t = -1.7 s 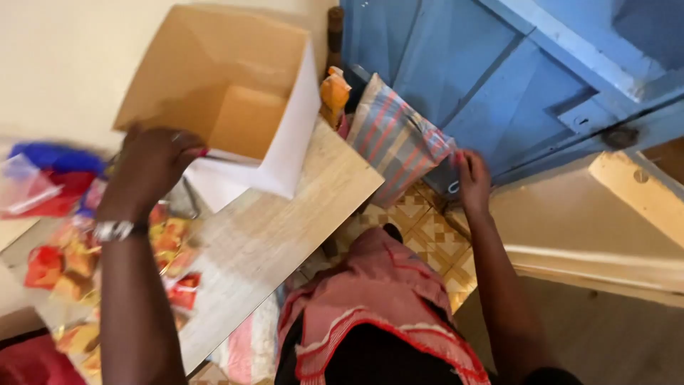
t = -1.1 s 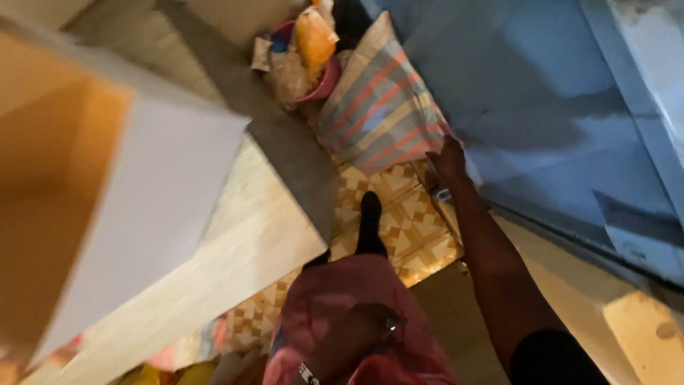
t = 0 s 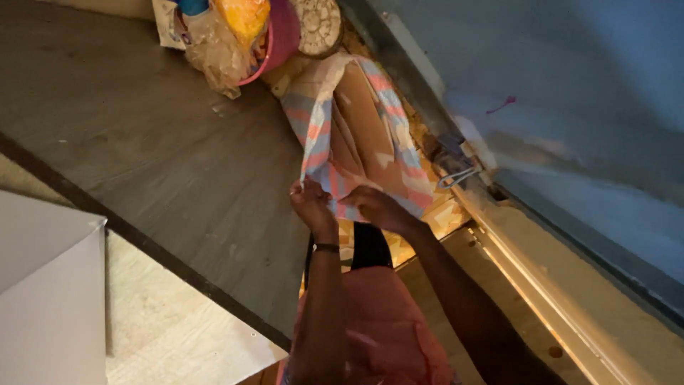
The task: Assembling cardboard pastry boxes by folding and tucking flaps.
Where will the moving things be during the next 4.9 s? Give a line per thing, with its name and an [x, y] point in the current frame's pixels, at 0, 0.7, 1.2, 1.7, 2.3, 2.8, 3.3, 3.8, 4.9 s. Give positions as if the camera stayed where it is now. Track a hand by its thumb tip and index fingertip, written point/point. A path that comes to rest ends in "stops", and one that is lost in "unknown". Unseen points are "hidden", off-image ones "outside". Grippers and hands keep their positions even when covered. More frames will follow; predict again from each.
striped woven bag: [358, 139] [333, 148] [325, 141] [322, 136] [331, 124] [340, 113] [367, 92] [355, 101] [355, 101]
flat brown and white box blank with tabs: hidden hidden hidden hidden hidden [372, 92] [382, 46] [435, 203] outside
stack of flat brown cardboard: [361, 123] [361, 123] [297, 111] [293, 102] [272, 84] [276, 99] [298, 101] [344, 197] outside
left hand: [307, 180]/[306, 181] [283, 193]/[293, 195] [286, 194]/[295, 193] [283, 198]/[286, 194] [284, 196]/[287, 188] [280, 181]/[283, 173] [310, 164]/[313, 163] [327, 170]/[326, 151] outside
right hand: [358, 208]/[343, 200] [337, 164]/[335, 142] [321, 160]/[328, 143] [312, 137]/[323, 136] [322, 113]/[335, 116] [349, 117]/[362, 121] [363, 139]/[385, 142] [490, 224]/[468, 222] outside

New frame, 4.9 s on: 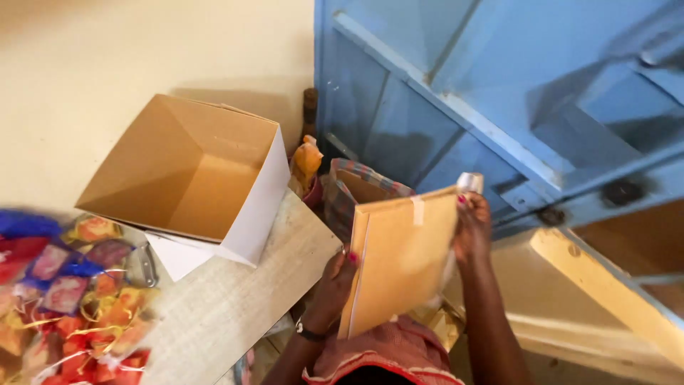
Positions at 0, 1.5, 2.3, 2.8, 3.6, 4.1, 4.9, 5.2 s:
flat brown and white box blank with tabs: [404, 257] [352, 237] [388, 203] [463, 149] [459, 161] [492, 181] [491, 155] [500, 128]
stack of flat brown cardboard: [401, 262] [394, 245] [437, 222] [410, 176] [413, 191] [447, 205] [443, 187] [439, 166]
small piece of white tape: hidden hidden hidden [476, 269] [463, 279] [480, 308] [490, 287] [493, 279]
left hand: [365, 243]/[374, 259] [346, 240]/[335, 234] [349, 225]/[334, 205] [314, 189]/[310, 178] [326, 211]/[327, 207] [358, 206]/[361, 198] [342, 207]/[343, 204] [321, 211]/[320, 203]
right hand: [459, 200]/[466, 198] [426, 268]/[423, 278] [454, 276]/[474, 252] [466, 277]/[568, 243] [464, 280]/[475, 285] [485, 317]/[485, 310] [489, 290]/[497, 281] [479, 285]/[498, 277]

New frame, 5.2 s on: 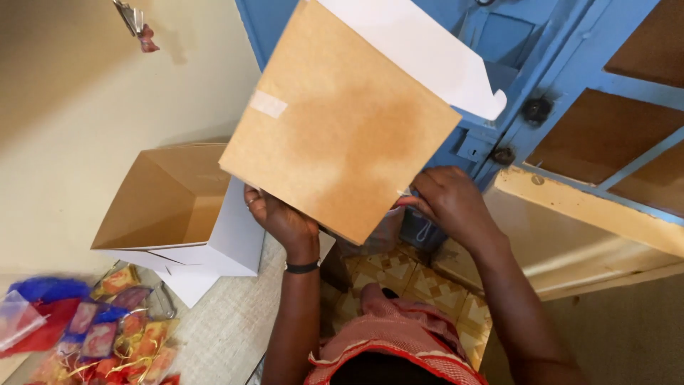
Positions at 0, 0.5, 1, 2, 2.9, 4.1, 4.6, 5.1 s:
flat brown and white box blank with tabs: [369, 80] [353, 102] [356, 88] [403, 156] [363, 183] [267, 204] [275, 163] [291, 134]
stack of flat brown cardboard: [340, 123] [319, 132] [330, 131] [415, 165] [473, 184] [368, 194] stops
small piece of white tape: [406, 192] [384, 204] [406, 183] hidden hidden hidden hidden hidden
left hand: [260, 182]/[259, 177] [244, 177]/[233, 168] [265, 174]/[269, 165] [389, 267]/[371, 223] [306, 251]/[321, 222] [292, 245]/[272, 259] [279, 194]/[272, 201] [279, 202]/[278, 193]
right hand: [400, 202]/[414, 193] [384, 208]/[398, 207] [474, 155]/[460, 145] [427, 162]/[420, 159] [456, 178]/[445, 177] [357, 175]/[358, 174] [356, 145]/[357, 145] [292, 81]/[279, 62]

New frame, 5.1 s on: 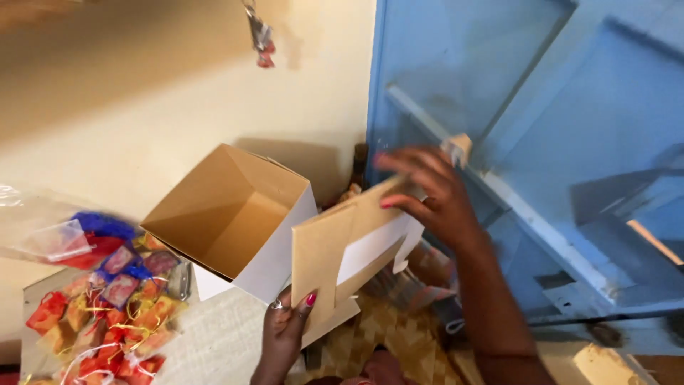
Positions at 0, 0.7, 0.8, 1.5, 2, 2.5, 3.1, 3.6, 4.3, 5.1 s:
flat brown and white box blank with tabs: [358, 241] [376, 249] [384, 248] [502, 243] [444, 137] [365, 160] [441, 164] [381, 186] [417, 266] [385, 269]
small piece of white tape: hidden hidden hidden [479, 298] [479, 298] [434, 261] [402, 298] [505, 289] [491, 209] [402, 233]
long strip of white tape: hidden hidden hidden [426, 215] [426, 215] [426, 215] [426, 215] [426, 215] [472, 229] [367, 240]
left hand: [313, 296]/[318, 278] [295, 341]/[305, 322] [303, 340]/[315, 326] [312, 319]/[349, 287] [371, 305]/[339, 252] [366, 311]/[330, 286] [380, 286]/[373, 273] [377, 296]/[374, 281] [382, 332]/[397, 303] [285, 275]/[303, 272]
right hand: [385, 201]/[381, 172] [411, 223]/[408, 234] [421, 218]/[414, 228] [501, 320]/[495, 309] [555, 288]/[536, 280] [443, 267]/[436, 287] [413, 319]/[417, 330] [484, 292]/[488, 298] [445, 233]/[475, 208] [368, 250]/[393, 237]

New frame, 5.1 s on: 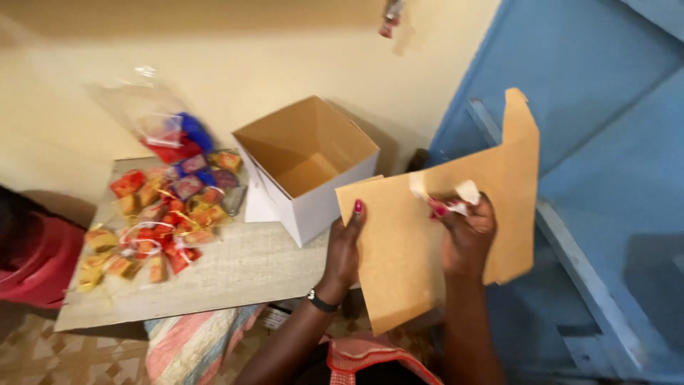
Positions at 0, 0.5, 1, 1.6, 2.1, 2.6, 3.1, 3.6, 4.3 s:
flat brown and white box blank with tabs: [433, 230] [301, 155] [308, 157] [308, 157] [308, 157] [308, 157] [308, 157] [308, 157] [398, 111]
small piece of white tape: [468, 192] [461, 167] [419, 171] [404, 191] [417, 201] [440, 220] hidden hidden hidden
long strip of white tape: [430, 195] [433, 182] [396, 194] [401, 203] [416, 201] [440, 221] hidden hidden hidden
left hand: [361, 186]/[368, 199] [240, 143]/[209, 142] [388, 202]/[382, 197] [400, 205]/[402, 198] [420, 213]/[424, 207] [448, 242]/[450, 218] [278, 252]/[270, 234] [276, 237]/[267, 200] [276, 151]/[283, 134]
right hand: [430, 201]/[455, 198] [433, 203]/[450, 172] [395, 213]/[405, 170] [419, 207]/[402, 220] [453, 207]/[408, 183] [450, 216]/[439, 207] [418, 243]/[416, 241] [424, 170]/[415, 171] [467, 170]/[493, 134]

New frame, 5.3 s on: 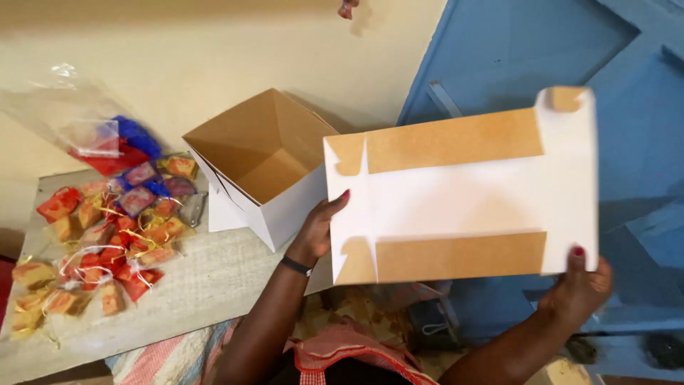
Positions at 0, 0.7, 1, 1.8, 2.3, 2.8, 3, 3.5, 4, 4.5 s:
flat brown and white box blank with tabs: [454, 200] [396, 225] [421, 236] [490, 200] [485, 227] [471, 235] [457, 240] [447, 264] [445, 251] [439, 249]
left hand: [349, 197]/[364, 196] [380, 218]/[345, 227] [380, 227]/[342, 228] [451, 162]/[437, 114] [400, 190]/[410, 177] [407, 195]/[404, 166] [412, 202]/[395, 206] [422, 228]/[401, 197] [380, 153]/[364, 146] [401, 176]/[396, 171]
right hand: [574, 246]/[584, 249] [425, 226]/[443, 192] [473, 220]/[521, 196] [528, 231]/[531, 252] [583, 269]/[594, 257] [555, 254]/[566, 247] [536, 242]/[546, 238] [561, 244]/[572, 239] [565, 252]/[531, 279] [576, 244]/[555, 250]

